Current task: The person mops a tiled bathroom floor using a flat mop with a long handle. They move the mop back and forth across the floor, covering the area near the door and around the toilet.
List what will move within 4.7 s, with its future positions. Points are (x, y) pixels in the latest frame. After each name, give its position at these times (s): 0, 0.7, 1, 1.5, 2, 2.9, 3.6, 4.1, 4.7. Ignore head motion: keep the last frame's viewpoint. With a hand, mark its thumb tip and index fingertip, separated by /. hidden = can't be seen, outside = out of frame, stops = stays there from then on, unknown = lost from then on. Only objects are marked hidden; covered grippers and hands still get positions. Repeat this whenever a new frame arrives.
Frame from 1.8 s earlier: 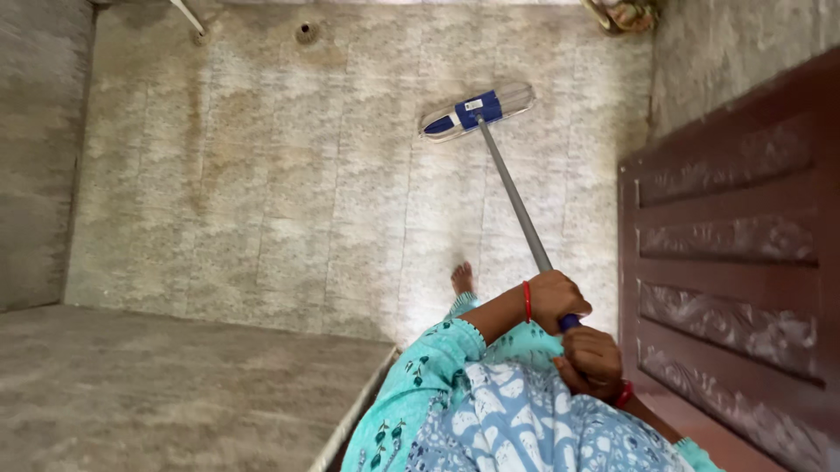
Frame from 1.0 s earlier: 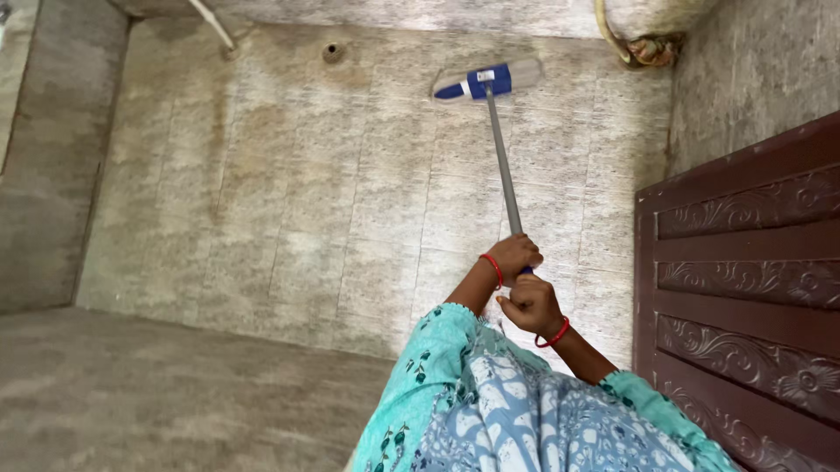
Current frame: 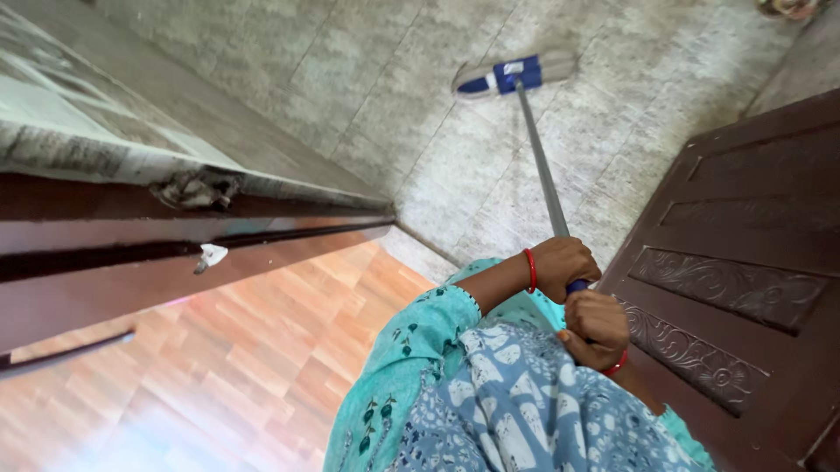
blue and white flat mop with long grey handle: (521, 88) (545, 66) (560, 144) (554, 345) outside (542, 181) (527, 251) (463, 419) (564, 155)
left hand: (569, 291)/(575, 282) (551, 278)/(548, 269) (554, 345)/(555, 341) outside outside (517, 392)/(523, 383) (481, 449)/(478, 440) outside (480, 361)/(482, 353)
right hand: (555, 330)/(577, 335) (525, 297)/(547, 309) (540, 384)/(563, 405) outside outside (490, 411)/(510, 431) (438, 466)/outside outside (442, 368)/(452, 386)

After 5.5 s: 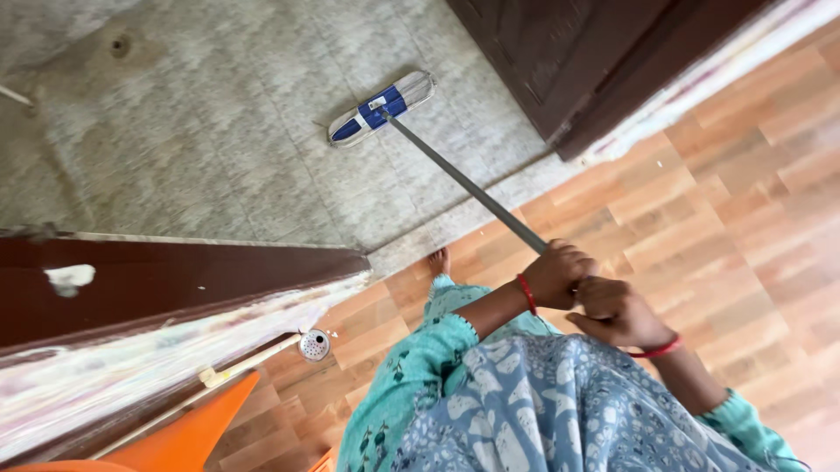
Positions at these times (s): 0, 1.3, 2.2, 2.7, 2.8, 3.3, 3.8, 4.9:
blue and white flat mop with long grey handle: (390, 119) (367, 63) (387, 84) (379, 30) (387, 53) (417, 171) (356, 95) (425, 219)
left hand: (581, 290)/(583, 279) (514, 253)/(506, 237) (538, 299)/(539, 284) (480, 234)/(476, 227) (500, 257)/(493, 250) (649, 376)/(637, 358) (550, 274)/(553, 263) (631, 320)/(629, 304)
right hand: (570, 317)/(606, 322) (480, 262)/(496, 261) (510, 303)/(537, 311) (450, 242)/(468, 246) (471, 267)/(488, 269) (658, 384)/(693, 394) (534, 278)/(568, 281) (670, 397)/(683, 380)

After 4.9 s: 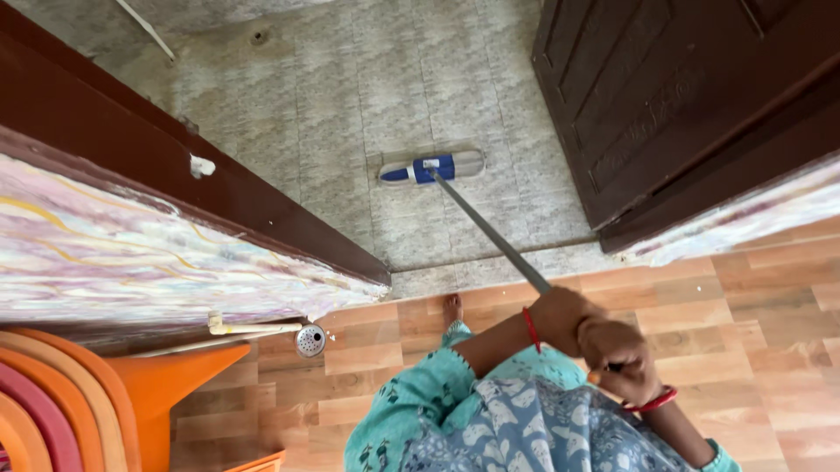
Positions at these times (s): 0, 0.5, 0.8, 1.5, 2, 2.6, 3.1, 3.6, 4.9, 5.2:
blue and white flat mop with long grey handle: (438, 180) (399, 136) (395, 102) (436, 140) (406, 89) (414, 104) (446, 146) (403, 77) (447, 152) (417, 109)
left hand: (592, 345)/(594, 329) (513, 311)/(511, 298) (478, 273)/(471, 264) (572, 301)/(572, 283) (515, 254)/(512, 244) (504, 264)/(497, 259) (618, 335)/(618, 316) (507, 243)/(503, 232) (629, 319)/(629, 305) (566, 259)/(564, 245)
right hand: (590, 375)/(611, 375) (482, 320)/(508, 323) (450, 287)/(471, 289) (561, 294)/(584, 308) (484, 236)/(505, 246) (474, 274)/(493, 276) (601, 323)/(635, 332) (474, 224)/(496, 227) (635, 316)/(655, 328) (548, 243)/(572, 248)

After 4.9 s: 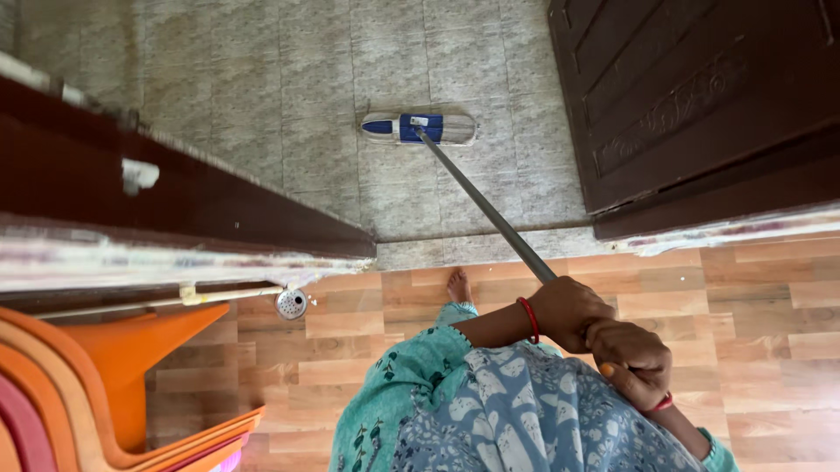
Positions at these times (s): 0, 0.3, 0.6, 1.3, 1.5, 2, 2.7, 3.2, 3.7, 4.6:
blue and white flat mop with long grey handle: (424, 138) (393, 74) (350, 26) (292, 20) (294, 9) outside outside (288, 6) outside outside
left hand: (598, 341)/(600, 326) (543, 264)/(543, 250) (487, 208)/(494, 196) (444, 161)/(442, 144) (451, 157)/(456, 136) (425, 84)/(428, 69) (430, 107)/(434, 88) (455, 136)/(460, 121) (394, 89)/(391, 75) (404, 97)/(401, 65)
right hand: (606, 367)/(623, 376) (526, 267)/(551, 275) (461, 210)/(488, 210) (414, 152)/(428, 143) (402, 143)/(427, 134) (380, 56)/(400, 52) (400, 102)/(424, 93) (419, 109)/(444, 109) (347, 66)/(370, 58) (376, 90)/(397, 87)

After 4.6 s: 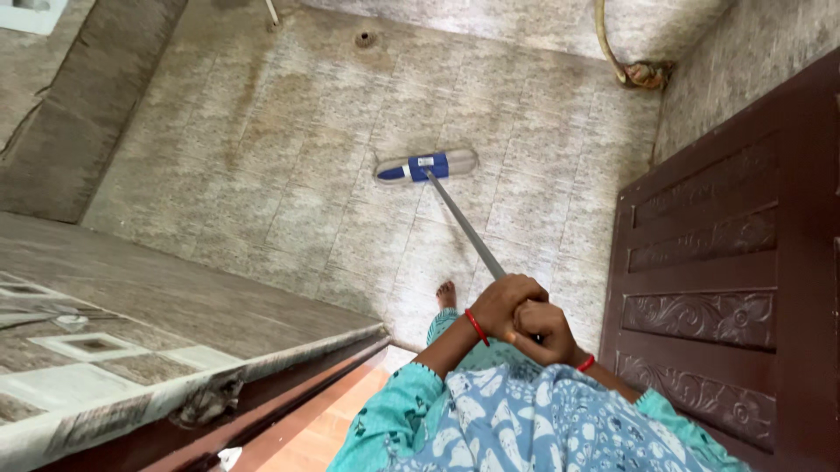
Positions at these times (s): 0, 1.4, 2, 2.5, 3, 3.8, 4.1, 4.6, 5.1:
blue and white flat mop with long grey handle: (432, 177) (407, 155) (409, 126) (407, 123) (425, 173) (410, 105) (417, 120) (439, 180) (430, 133)
left hand: (531, 333)/(539, 302) (502, 311)/(513, 289) (491, 295)/(492, 277) (465, 280)/(476, 266) (508, 333)/(517, 315) (462, 246)/(465, 237) (467, 268)/(469, 259) (512, 333)/(514, 313) (485, 284)/(489, 268)
right hand: (512, 335)/(533, 339) (476, 315)/(504, 319) (458, 286)/(482, 291) (443, 283)/(458, 289) (484, 342)/(510, 350) (434, 261)/(450, 264) (440, 284)/(458, 290) (496, 366)/(504, 354) (469, 284)/(482, 282)

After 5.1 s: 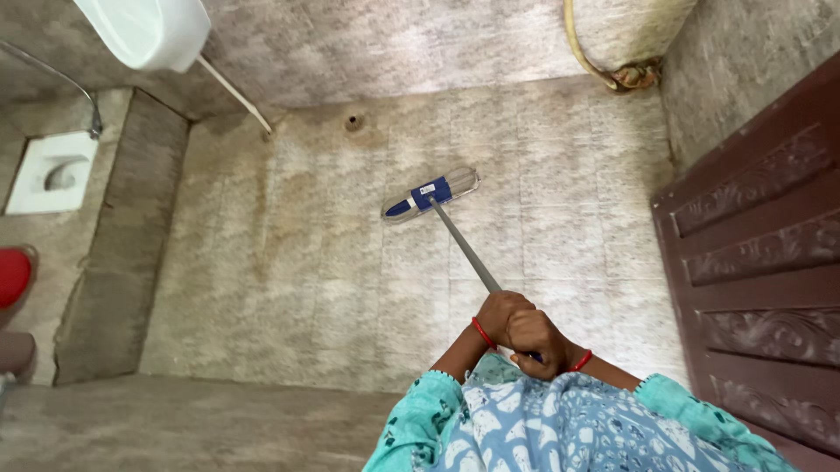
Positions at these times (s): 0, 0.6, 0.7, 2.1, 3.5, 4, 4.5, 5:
blue and white flat mop with long grey handle: (436, 206) (433, 195) (445, 211) (449, 156) (437, 131) (449, 199) (458, 205) (458, 162)
left hand: (531, 336)/(530, 319) (528, 308)/(531, 284) (548, 324)/(551, 303) (506, 315)/(501, 306) (498, 281)/(497, 269) (535, 363)/(535, 343) (532, 383)/(539, 363) (504, 328)/(513, 314)
right hand: (518, 357)/(532, 352) (519, 321)/(530, 322) (539, 342)/(552, 344) (487, 340)/(493, 339) (483, 295)/(488, 294) (517, 384)/(534, 386) (507, 399)/(522, 402) (495, 341)/(502, 342)

